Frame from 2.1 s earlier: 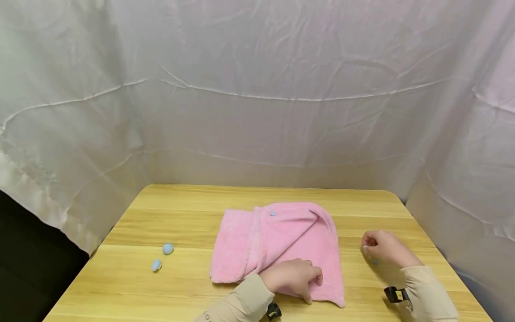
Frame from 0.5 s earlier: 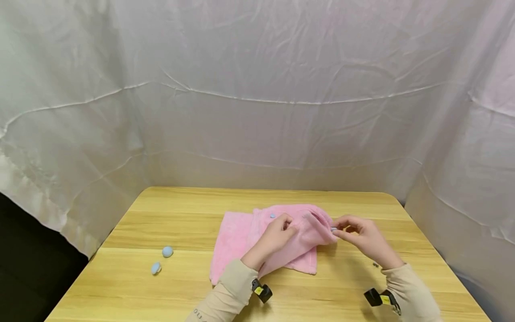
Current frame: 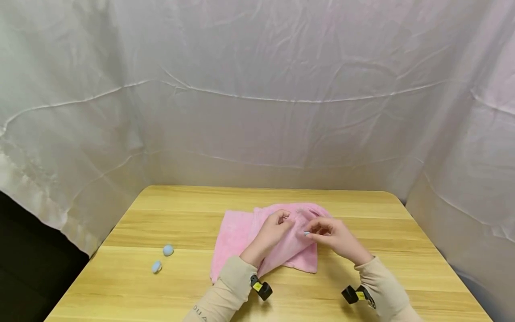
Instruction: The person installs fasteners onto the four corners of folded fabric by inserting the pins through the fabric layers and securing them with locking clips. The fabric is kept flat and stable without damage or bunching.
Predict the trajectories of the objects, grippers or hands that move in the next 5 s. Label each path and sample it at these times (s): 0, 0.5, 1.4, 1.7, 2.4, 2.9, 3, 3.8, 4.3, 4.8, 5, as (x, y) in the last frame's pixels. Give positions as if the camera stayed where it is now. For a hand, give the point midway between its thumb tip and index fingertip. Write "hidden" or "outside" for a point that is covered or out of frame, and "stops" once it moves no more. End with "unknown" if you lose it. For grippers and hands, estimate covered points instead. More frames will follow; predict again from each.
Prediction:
round blue locking clip: (168, 250) (168, 250) (168, 250) (168, 250) (168, 250) (168, 250) (168, 250) (168, 250) (172, 248) (193, 222) (209, 212)
left hand: (296, 220) (299, 222) (304, 225) (305, 227) (309, 230) (292, 233) (278, 235) (172, 247) (174, 247) (198, 222) (213, 211)

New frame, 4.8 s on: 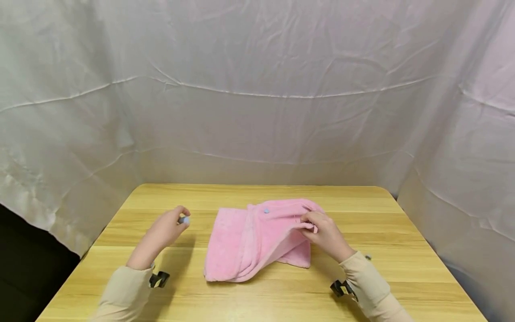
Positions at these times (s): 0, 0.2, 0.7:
round blue locking clip: (185, 220) (201, 210) (249, 199)
left hand: (191, 220) (206, 209) (255, 198)

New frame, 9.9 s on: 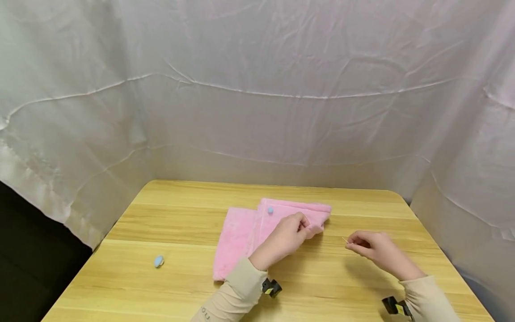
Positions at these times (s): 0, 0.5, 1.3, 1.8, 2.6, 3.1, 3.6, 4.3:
small blue-headed pin: (348, 241) (313, 240) (309, 235) hidden hidden hidden hidden hidden
left hand: (312, 230) (307, 226) (309, 228) (315, 238) (256, 245) (187, 245) (163, 258) (164, 256)
right hand: (348, 246) (315, 243) (308, 235) (311, 236) stops

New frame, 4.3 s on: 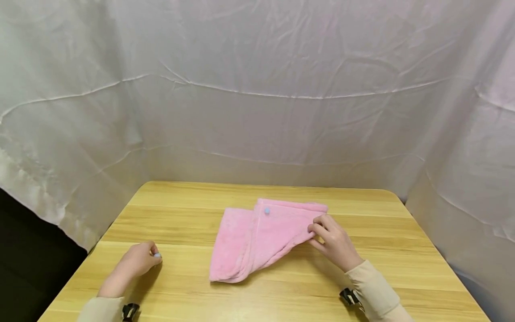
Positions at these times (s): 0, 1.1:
round blue locking clip: (158, 257) (236, 202)
left hand: (160, 257) (242, 201)

